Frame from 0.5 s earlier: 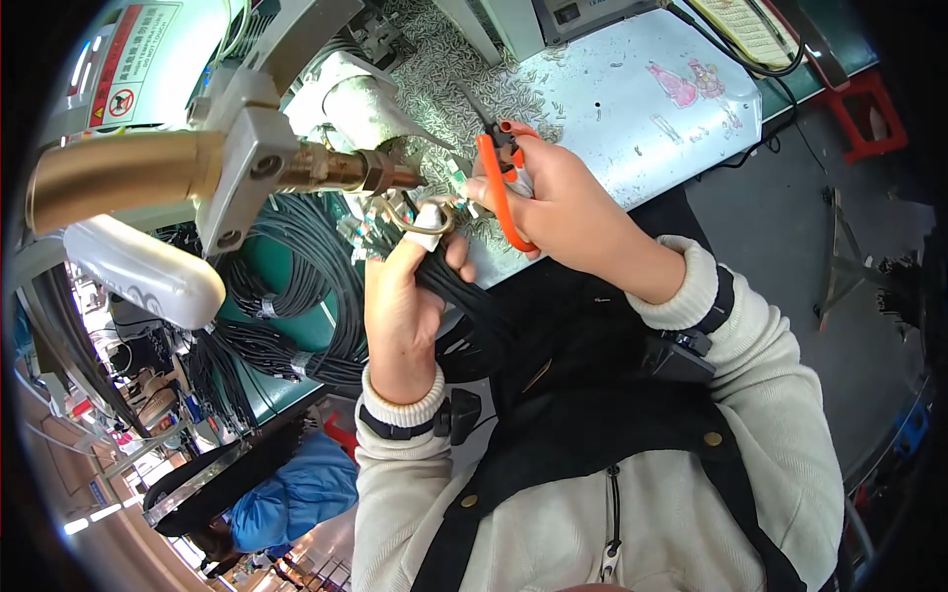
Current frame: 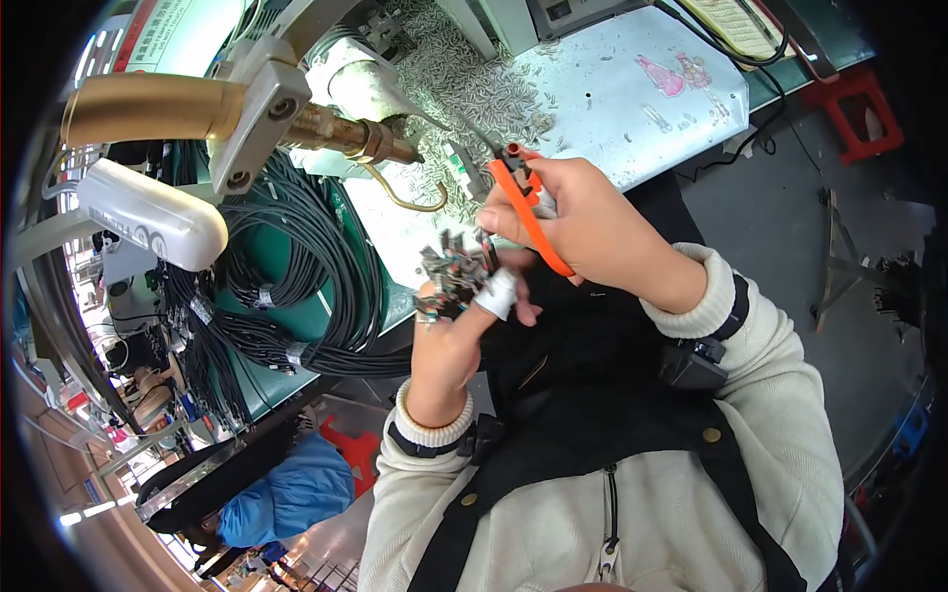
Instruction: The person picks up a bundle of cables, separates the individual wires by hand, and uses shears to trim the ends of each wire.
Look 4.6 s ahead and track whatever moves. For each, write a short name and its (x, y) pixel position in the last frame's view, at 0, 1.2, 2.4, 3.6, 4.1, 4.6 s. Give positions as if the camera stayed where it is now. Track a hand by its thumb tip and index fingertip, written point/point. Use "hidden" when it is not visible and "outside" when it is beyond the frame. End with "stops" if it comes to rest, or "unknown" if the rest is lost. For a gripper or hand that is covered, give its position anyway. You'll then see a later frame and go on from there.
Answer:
orange-handled shears: (517, 181) (541, 278) (514, 153) (521, 154) (515, 200) (516, 295)
bundle of black cables with metal connectors: (459, 284) (443, 299) (411, 226) (403, 253) (427, 296) (422, 307)
left hand: (509, 282)/(518, 260) (488, 277)/(473, 262) (428, 193)/(432, 180) (430, 222)/(434, 201) (475, 277)/(470, 253) (476, 277)/(457, 259)
right hand: (484, 225)/(494, 223) (517, 266)/(511, 245) (498, 197)/(504, 190) (482, 185)/(496, 176) (495, 248)/(507, 242) (501, 260)/(494, 240)

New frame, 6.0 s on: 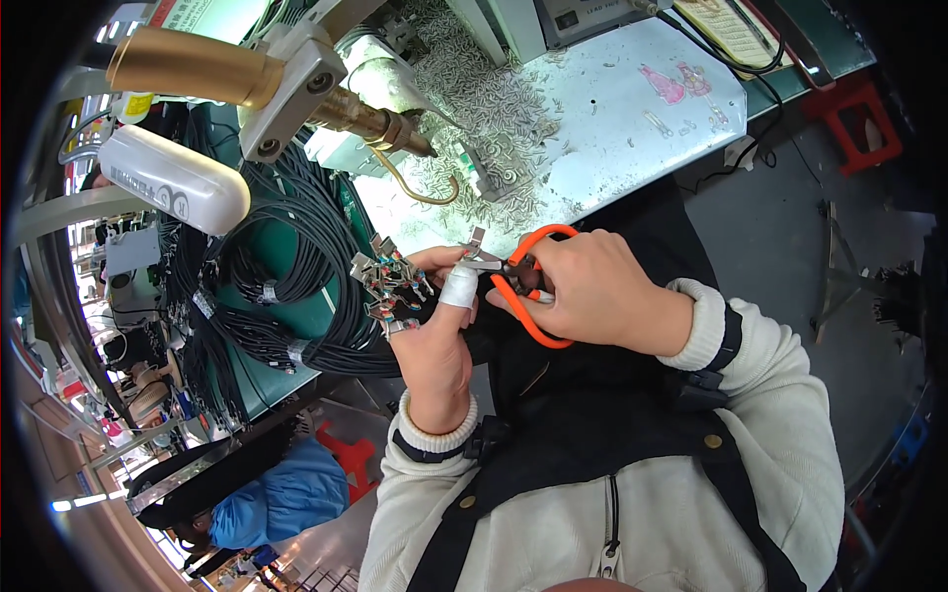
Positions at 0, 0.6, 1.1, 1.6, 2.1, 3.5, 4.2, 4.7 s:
orange-handled shears: (521, 275) (523, 134) (486, 134) (493, 137) (502, 235) (576, 277) (523, 283) (517, 143)
bundle of black cables with metal connectors: (412, 293) (426, 224) (422, 229) (419, 233) (451, 287) (412, 299) (411, 294) (423, 220)
left hand: (466, 270)/(453, 254) (442, 188)/(442, 177) (432, 186)/(437, 179) (441, 195)/(445, 186) (488, 265)/(487, 250) (476, 283)/(463, 266) (473, 274)/(458, 260) (440, 188)/(439, 176)
right hand: (511, 303)/(546, 276) (493, 164)/(508, 166) (473, 162)/(475, 158) (472, 168)/(479, 164) (491, 270)/(483, 224) (538, 291)/(557, 267) (514, 309)/(540, 282) (499, 175)/(505, 176)

